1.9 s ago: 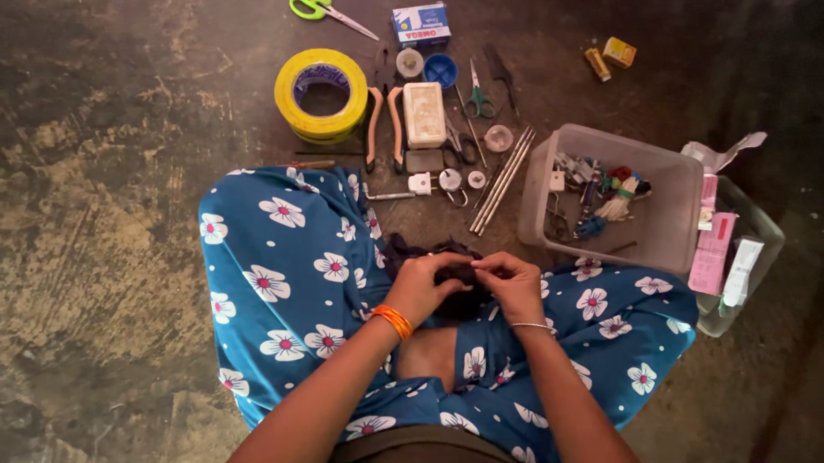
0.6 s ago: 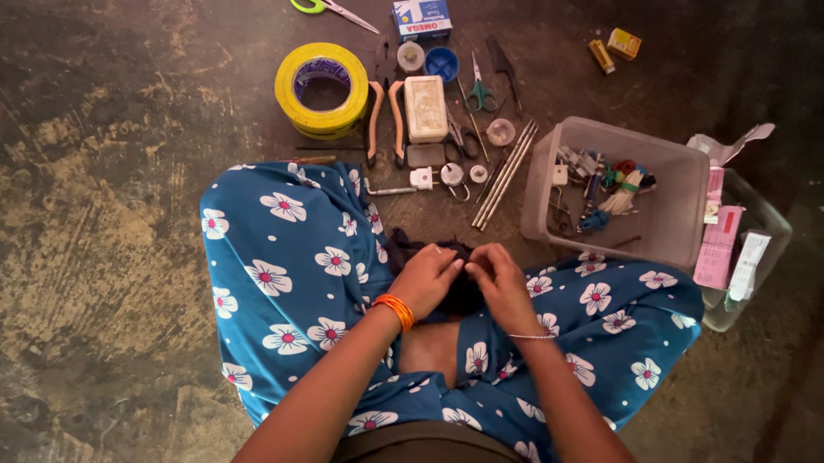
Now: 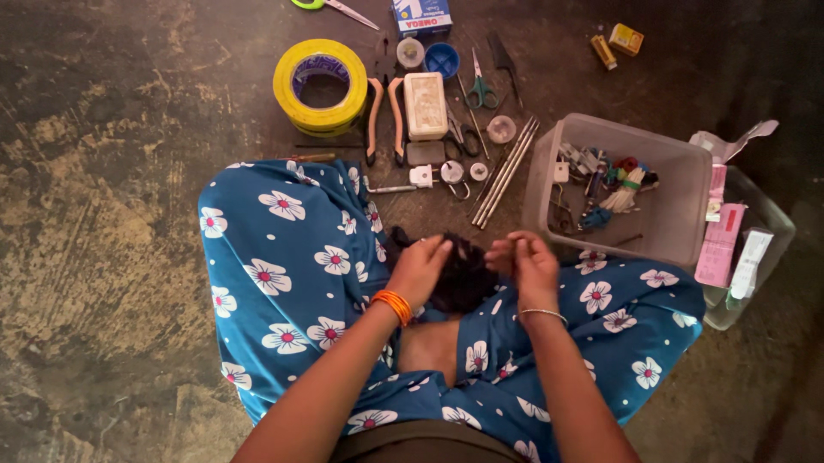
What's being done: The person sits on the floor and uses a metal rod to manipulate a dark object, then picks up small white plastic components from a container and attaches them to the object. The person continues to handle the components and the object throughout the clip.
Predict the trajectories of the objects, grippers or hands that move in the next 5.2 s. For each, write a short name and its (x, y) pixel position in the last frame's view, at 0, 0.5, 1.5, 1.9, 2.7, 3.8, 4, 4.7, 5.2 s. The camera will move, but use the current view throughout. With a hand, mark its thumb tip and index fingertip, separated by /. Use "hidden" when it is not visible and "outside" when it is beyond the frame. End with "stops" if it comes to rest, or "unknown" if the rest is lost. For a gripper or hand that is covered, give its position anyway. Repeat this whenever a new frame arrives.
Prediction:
black cloth pouch: (460, 273) (456, 278) (449, 274) (456, 274) (443, 274) (444, 276) (444, 276) (441, 261) (447, 276)
thin dark metal rod: hidden hidden (464, 250) (461, 248) (454, 244) (455, 249) (456, 249) (458, 241) (445, 248)
left hand: (450, 242)/(444, 247) (463, 260)/(454, 246) (451, 242)/(444, 242) (451, 241)/(445, 242) (441, 235)/(446, 225) (454, 255)/(436, 216) (455, 255)/(437, 217) (421, 218)/(404, 200) (458, 265)/(458, 229)
right hand: (521, 239)/(511, 235) (479, 261)/(480, 240) (474, 262)/(474, 257) (490, 243)/(478, 230) (467, 269)/(448, 253) (458, 259)/(466, 249) (458, 264)/(463, 251) (479, 256)/(483, 248) (467, 257)/(460, 242)

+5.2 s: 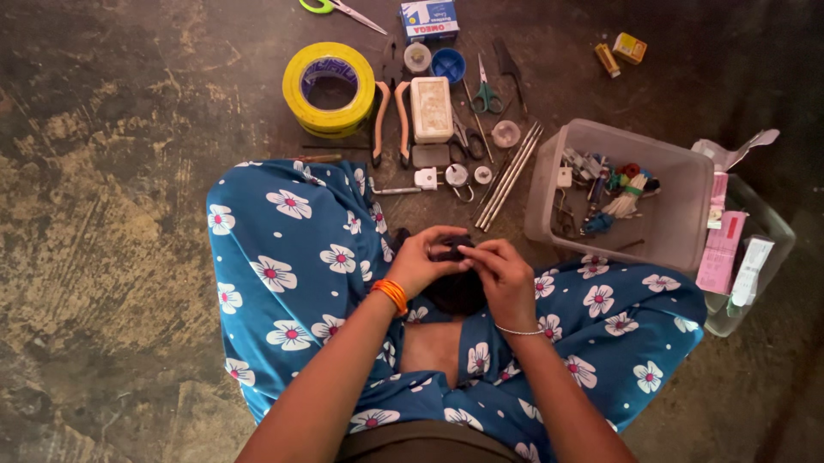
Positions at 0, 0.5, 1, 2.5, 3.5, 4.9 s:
thin dark metal rod: (451, 251) (452, 248) (457, 247) (493, 187) hidden hidden
left hand: (463, 268)/(463, 232) (456, 249)/(452, 224) (455, 259)/(451, 240) (445, 243)/(440, 220) (445, 247)/(440, 224) (431, 257)/(440, 219)
right hand: (472, 261)/(466, 245) (466, 259)/(468, 249) (471, 258)/(465, 244) (485, 255)/(497, 236) (479, 253)/(513, 203) (569, 225)/(576, 219)

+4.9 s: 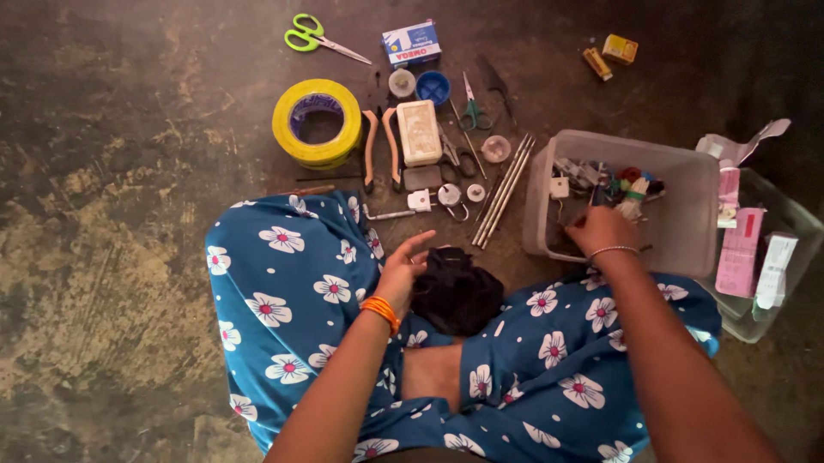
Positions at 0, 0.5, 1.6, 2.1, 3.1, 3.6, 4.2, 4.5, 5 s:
black cloth pouch: (456, 291) (458, 284) (451, 300) (461, 301) (455, 286) (455, 301) (442, 291) stops
short metal rod: hidden hidden (463, 266) (477, 271) (489, 250) (464, 261) (427, 234) (437, 240) (424, 244)
left hand: (427, 271)/(434, 232) (428, 260)/(425, 228) (450, 273)/(457, 257) (457, 279)/(462, 266) (435, 249)/(432, 235) (462, 285)/(462, 255) (446, 260)/(434, 236) (446, 265)/(441, 232) (452, 266)/(438, 232)
right hand: (569, 228)/(576, 222) (615, 248)/(614, 252) (459, 277)/(470, 247) (494, 252)/(482, 247) (488, 251)/(481, 247) (468, 261)/(471, 251) (447, 271)/(457, 266) stops

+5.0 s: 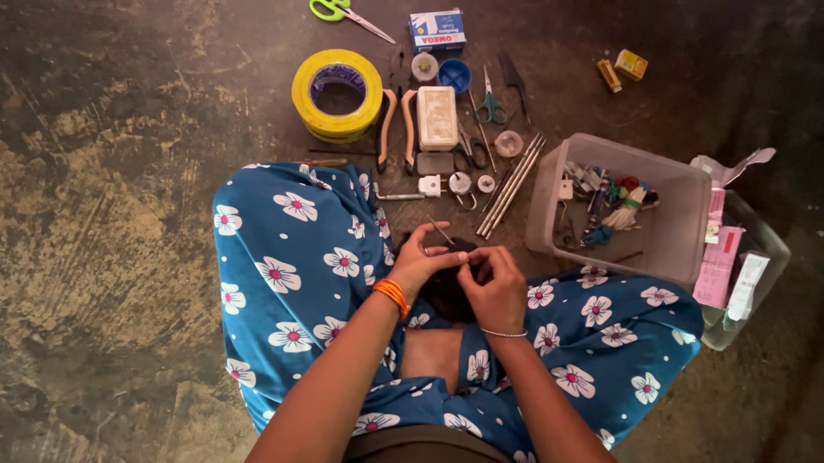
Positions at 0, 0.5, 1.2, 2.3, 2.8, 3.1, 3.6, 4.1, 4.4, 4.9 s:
black cloth pouch: (447, 283) (443, 268) (441, 264) (457, 274) stops
short metal rod: (443, 234) (453, 245) (450, 243) (515, 211) stops
left hand: (461, 260)/(447, 226) (437, 230)/(430, 211) (426, 221)/(431, 206) (443, 239)/(441, 220) stops
right hand: (464, 263)/(473, 258) (464, 267)/(473, 264) (468, 266)/(474, 261) (505, 244)/(504, 244) (486, 251)/(488, 245) (492, 247)/(499, 240) (494, 246)/(500, 237) (496, 237)/(521, 221) (496, 229)/(519, 212) (490, 235)/(513, 217)

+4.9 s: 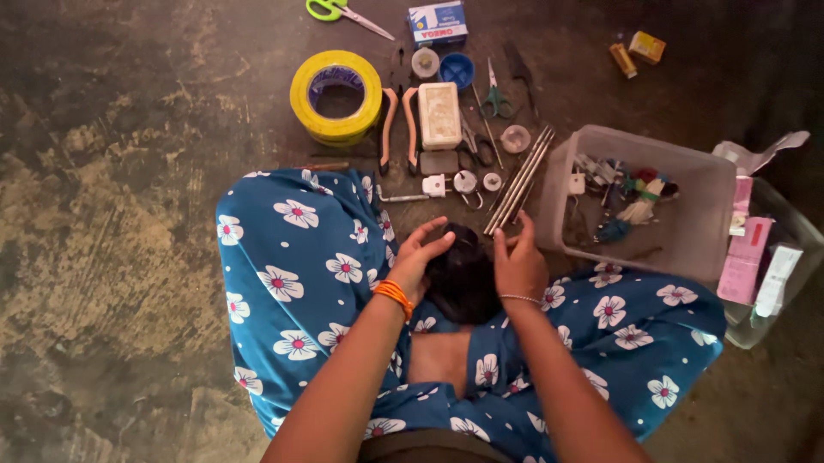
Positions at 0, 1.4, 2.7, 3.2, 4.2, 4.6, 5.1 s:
black cloth pouch: (461, 274) (471, 275) (469, 271) (453, 277) (446, 265) stops
thin metal needle tool: hidden hidden (562, 217) (465, 254) (448, 250) (463, 255) (452, 256)
left hand: (451, 240)/(448, 219) (451, 241)/(448, 221) (436, 228)/(441, 212) (460, 257)/(459, 228) (434, 232)/(417, 211) (458, 254)/(454, 229) (441, 235)/(417, 208)
right hand: (498, 232)/(522, 213) (609, 223)/(610, 215) (591, 225)/(595, 219) (470, 257)/(469, 253) (463, 261)/(454, 267) (467, 260)/(459, 274) (458, 268)/(462, 268)

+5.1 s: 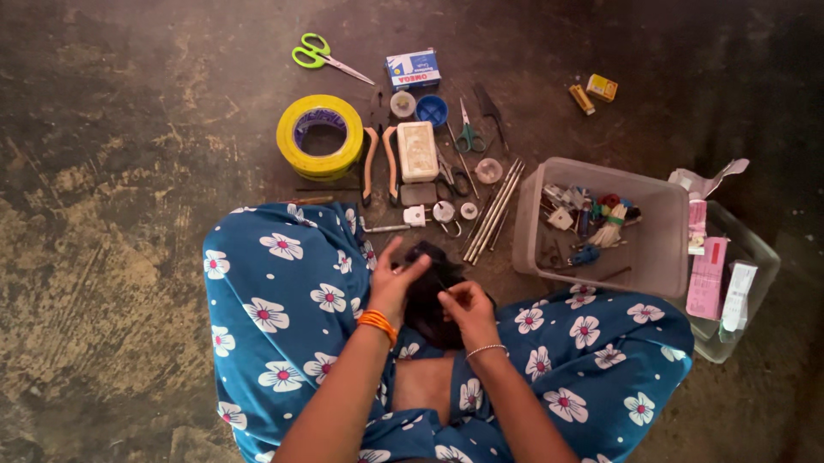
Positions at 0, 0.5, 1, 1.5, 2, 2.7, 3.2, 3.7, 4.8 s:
black cloth pouch: (431, 296) (432, 297) (434, 299) (441, 297) (447, 299) stops
thin metal needle tool: (438, 283) (434, 284) (444, 271) (466, 268) hidden hidden hidden hidden hidden
white plastic plug component: (560, 219) (560, 219) (560, 219) (560, 219) (560, 219) (560, 219) (560, 219) (560, 219) (565, 236)
left hand: (426, 263)/(402, 238) (428, 264)/(415, 239) (441, 275)/(431, 247) (421, 257)/(414, 241) (424, 261)/(417, 244) (426, 263)/(419, 246) (429, 261)/(421, 245) (429, 262)/(422, 244) (415, 257)/(421, 248)
right hand: (444, 295)/(447, 295) (442, 294)/(443, 293) (449, 285)/(446, 282) (470, 276)/(476, 262) (504, 261)/(509, 253) (502, 265)/(510, 250) (570, 248)/(577, 235) (571, 245)/(579, 237) (562, 247)/(564, 233)

